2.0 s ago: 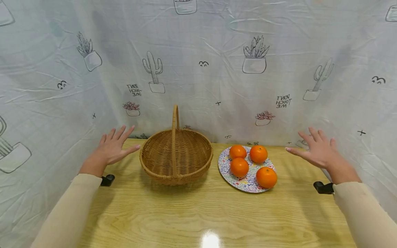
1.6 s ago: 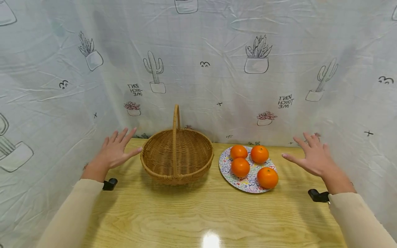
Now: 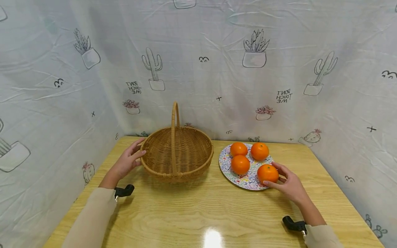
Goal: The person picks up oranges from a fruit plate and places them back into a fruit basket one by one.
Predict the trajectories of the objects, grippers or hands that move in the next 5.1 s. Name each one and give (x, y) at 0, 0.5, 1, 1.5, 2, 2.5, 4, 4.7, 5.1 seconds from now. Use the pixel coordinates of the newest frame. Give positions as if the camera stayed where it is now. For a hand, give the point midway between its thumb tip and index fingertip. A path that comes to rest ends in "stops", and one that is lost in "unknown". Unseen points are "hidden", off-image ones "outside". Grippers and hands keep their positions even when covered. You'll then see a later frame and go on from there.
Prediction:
orange: (268, 175) (268, 175) (266, 170) (261, 161) (250, 153) (233, 145) (189, 130) (177, 131) (176, 139)
right hand: (268, 173) (267, 173) (266, 168) (260, 161) (249, 151) (232, 143) (185, 129) (173, 132) (171, 137)

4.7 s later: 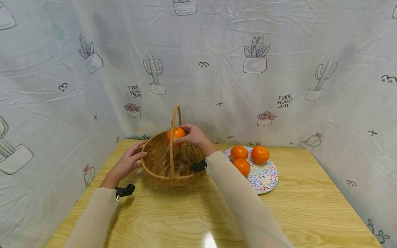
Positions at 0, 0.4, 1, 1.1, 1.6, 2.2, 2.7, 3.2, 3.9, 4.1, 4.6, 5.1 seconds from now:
orange: (176, 136) (176, 145) (178, 150) (178, 150) (178, 164) stops
right hand: (173, 135) (172, 140) (174, 144) (174, 144) (174, 143) (181, 137) (211, 141) (233, 152) (241, 165) stops

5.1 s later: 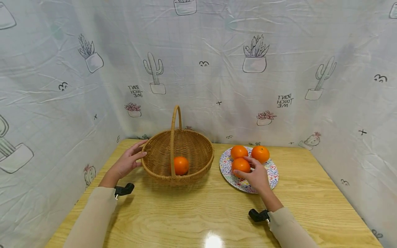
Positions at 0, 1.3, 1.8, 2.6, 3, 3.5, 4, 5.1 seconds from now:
orange: (241, 168) (241, 167) (241, 167) (234, 161) (226, 153) (218, 143) (208, 136) (187, 134)
right hand: (238, 165) (238, 165) (239, 165) (232, 159) (224, 151) (214, 141) (203, 133) (181, 130)

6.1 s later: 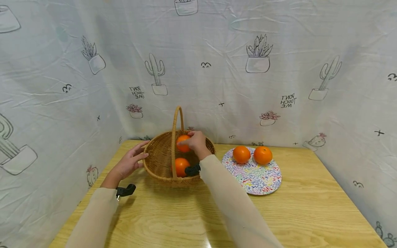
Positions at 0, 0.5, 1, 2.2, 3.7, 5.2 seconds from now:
orange: (184, 143) (171, 164) stops
right hand: (180, 139) (178, 141) (186, 138) (234, 145) (261, 151) (260, 151)

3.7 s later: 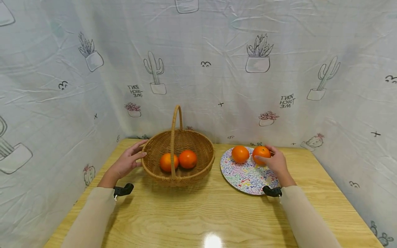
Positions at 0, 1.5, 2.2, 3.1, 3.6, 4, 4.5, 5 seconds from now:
orange: (261, 156) (260, 155) (254, 151) (242, 146) (241, 148) (241, 148) (241, 148) (241, 144)
orange: (240, 154) (240, 154) (240, 154) (234, 167) (248, 168) (253, 166) (252, 166) (256, 169)
right hand: (260, 151) (259, 151) (259, 157) (242, 144) (236, 143) (237, 145) (237, 145) (238, 141)

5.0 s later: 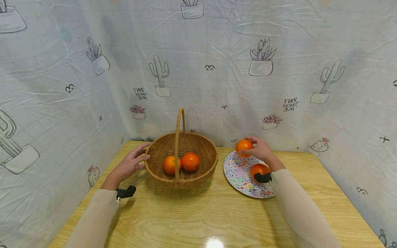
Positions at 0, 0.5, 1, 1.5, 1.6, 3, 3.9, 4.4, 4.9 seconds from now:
orange: (244, 148) (241, 145) (230, 140) (215, 137) (211, 137) (189, 140) (178, 155) stops
orange: (261, 174) (261, 179) (265, 185) hidden hidden (267, 182) stops
right hand: (242, 145) (238, 142) (227, 137) (213, 134) (208, 134) (184, 137) (183, 140) (186, 138) (208, 148)

